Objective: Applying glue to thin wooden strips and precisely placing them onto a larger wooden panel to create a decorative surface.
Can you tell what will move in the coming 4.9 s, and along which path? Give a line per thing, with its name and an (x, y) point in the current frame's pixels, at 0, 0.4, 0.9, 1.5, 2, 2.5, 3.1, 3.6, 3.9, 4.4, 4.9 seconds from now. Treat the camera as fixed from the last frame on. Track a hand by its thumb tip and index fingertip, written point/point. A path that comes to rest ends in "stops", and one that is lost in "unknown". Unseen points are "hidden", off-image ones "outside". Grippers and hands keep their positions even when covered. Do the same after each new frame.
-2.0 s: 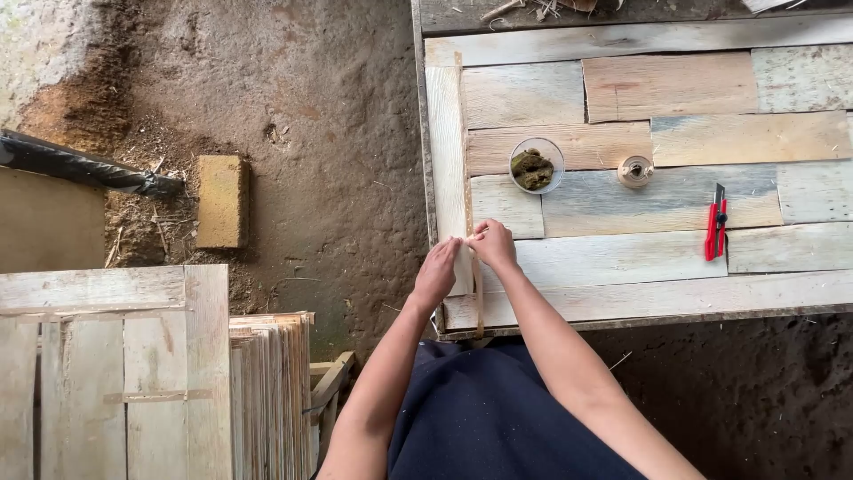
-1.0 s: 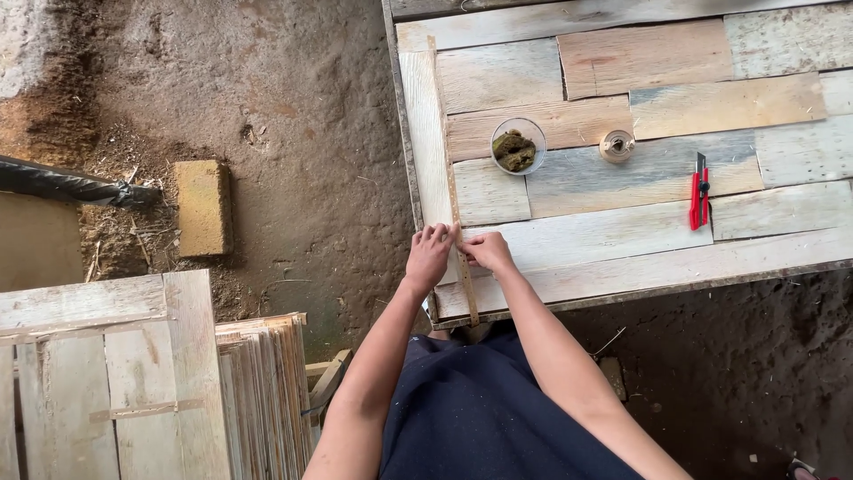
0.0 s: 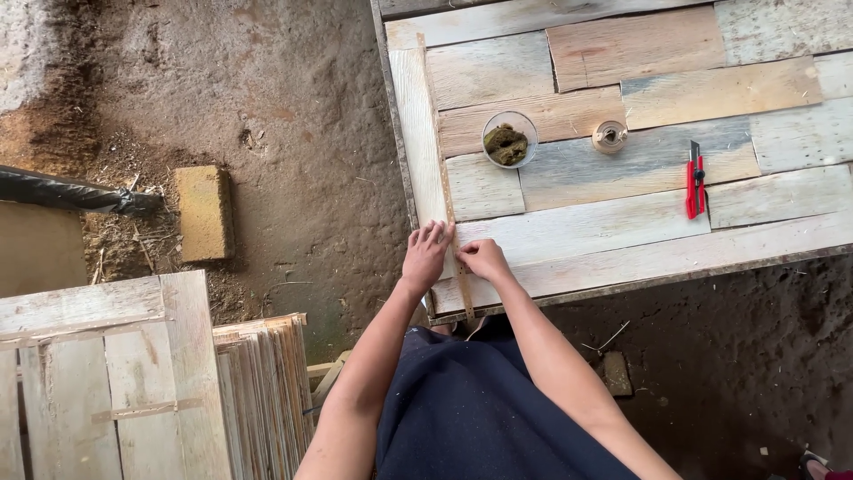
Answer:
left hand: (437, 255)/(454, 229) (439, 255)/(455, 229) (438, 255)/(456, 233) (439, 259)/(458, 241) (433, 265)/(458, 242) (434, 265)/(459, 248) (438, 269)/(460, 247) (439, 274)/(461, 250) (439, 273)/(462, 248) (437, 273)/(460, 246) (444, 277)/(455, 245)
right hand: (455, 255)/(459, 251) (455, 255)/(460, 252) (457, 256)/(460, 255) (459, 259)/(460, 256) (460, 262)/(463, 259) (461, 264)/(462, 261) (465, 264)/(467, 263) (511, 145)/(508, 140) (496, 151)/(499, 136) (498, 148)/(498, 141) (467, 244)/(467, 244)

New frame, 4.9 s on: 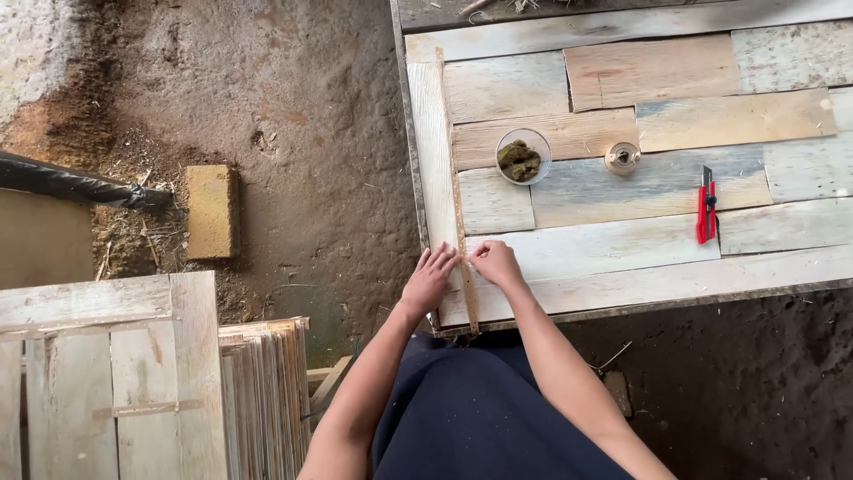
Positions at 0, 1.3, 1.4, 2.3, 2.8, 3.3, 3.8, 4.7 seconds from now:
left hand: (448, 290)/(460, 259) (447, 286)/(466, 261) (446, 286)/(465, 263) (455, 291)/(466, 280) (455, 291)/(468, 277) (452, 291)/(467, 270) (456, 298)/(469, 284) (446, 312)/(471, 300)
right hand: (472, 258)/(472, 258) (462, 280)/(464, 277) (461, 283)/(464, 280) (463, 304)/(473, 299) (464, 315)/(472, 309) (463, 311)/(470, 309) (463, 310)/(468, 309) (469, 315)/(470, 309)

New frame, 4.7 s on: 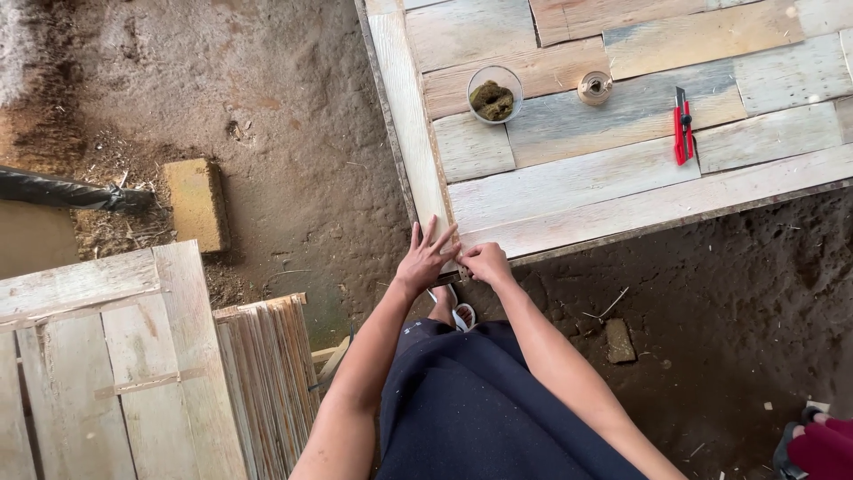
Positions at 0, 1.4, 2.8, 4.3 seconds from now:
long brown paper tape strip: (435, 147) (435, 145) (431, 140) (429, 127)
left hand: (437, 262)/(461, 247) (447, 261)/(461, 258) (437, 260)/(454, 262) (435, 204)/(446, 195)
right hand: (460, 261)/(461, 257) (467, 258)/(463, 262) (449, 267)/(454, 269) (533, 113)/(540, 113)

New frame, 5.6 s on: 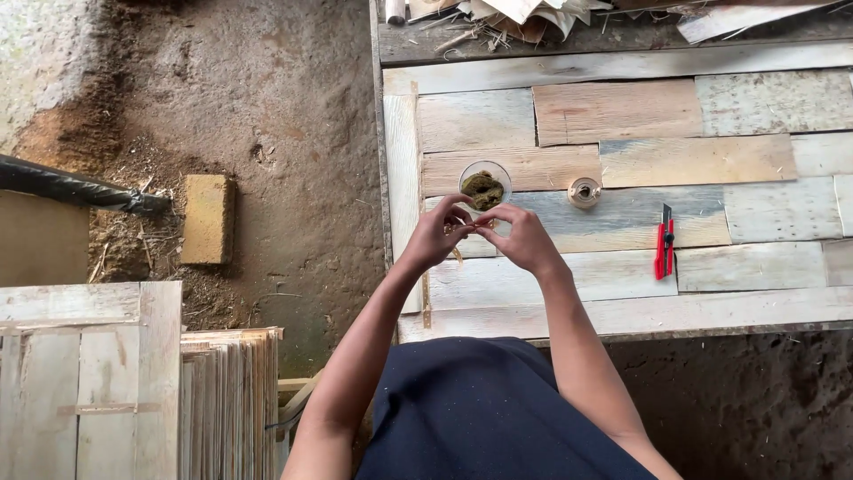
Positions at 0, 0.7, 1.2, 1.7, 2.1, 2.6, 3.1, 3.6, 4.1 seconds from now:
curled length of brown paper tape: (461, 240) (472, 262) (509, 258) (590, 273) stops
short piece of brown paper tape: hidden hidden (580, 180) (569, 190) (531, 200) (511, 207) (486, 242) (439, 277) (451, 289)
left hand: (472, 231)/(472, 200) (481, 221)/(477, 191) (537, 224)/(535, 191) (555, 212)/(550, 189) (539, 221)/(530, 198) (526, 231)/(511, 205) (484, 255)/(466, 228) (427, 280)/(412, 263) (412, 310)/(410, 284)
right hand: (477, 230)/(475, 222) (486, 219)/(489, 220) (577, 176)/(586, 167) (566, 185)/(566, 187) (538, 192)/(535, 198) (516, 203)/(513, 208) (489, 224)/(493, 224) (452, 273)/(454, 271) (461, 285)/(463, 280)

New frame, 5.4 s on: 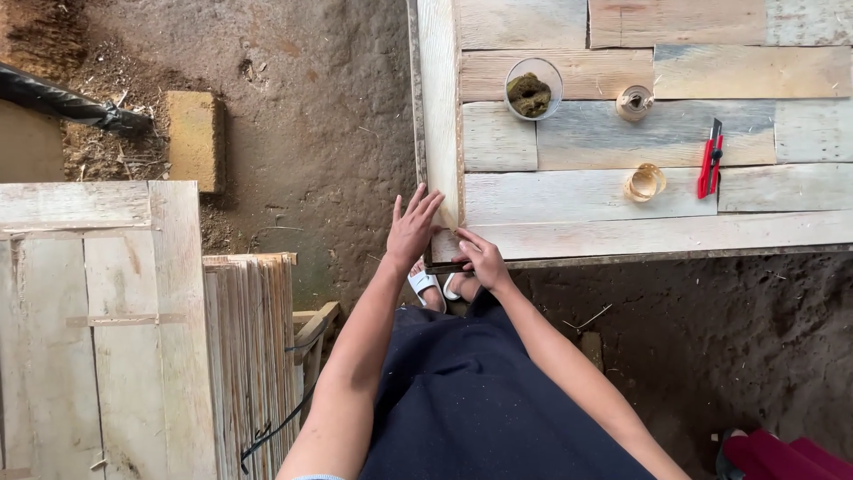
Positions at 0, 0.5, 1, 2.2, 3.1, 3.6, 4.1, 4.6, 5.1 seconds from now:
left hand: (439, 231)/(443, 195) (439, 229)/(443, 213) (441, 230)/(445, 216) (430, 238)/(447, 220) (432, 255)/(456, 231) (438, 255)/(457, 231) stops
right hand: (462, 243)/(457, 227) (454, 253)/(454, 231) (456, 255)/(455, 234) (465, 254)/(447, 229) (473, 261)/(454, 236) (478, 254)/(462, 227) (477, 253)/(460, 222) (479, 253)/(459, 220) (469, 214)/(460, 185)

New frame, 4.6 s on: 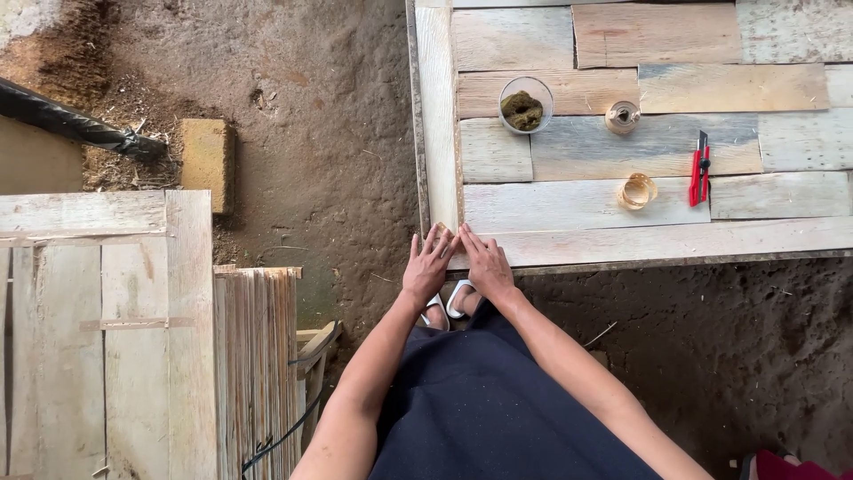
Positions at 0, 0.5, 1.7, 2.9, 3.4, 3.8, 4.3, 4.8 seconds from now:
right hand: (478, 262)/(459, 230) (468, 224)/(458, 196) (472, 257)/(451, 231) (469, 263)/(448, 242) (466, 264)/(447, 241) (464, 263)/(447, 242) (451, 244)/(450, 240) (449, 241)/(454, 244)

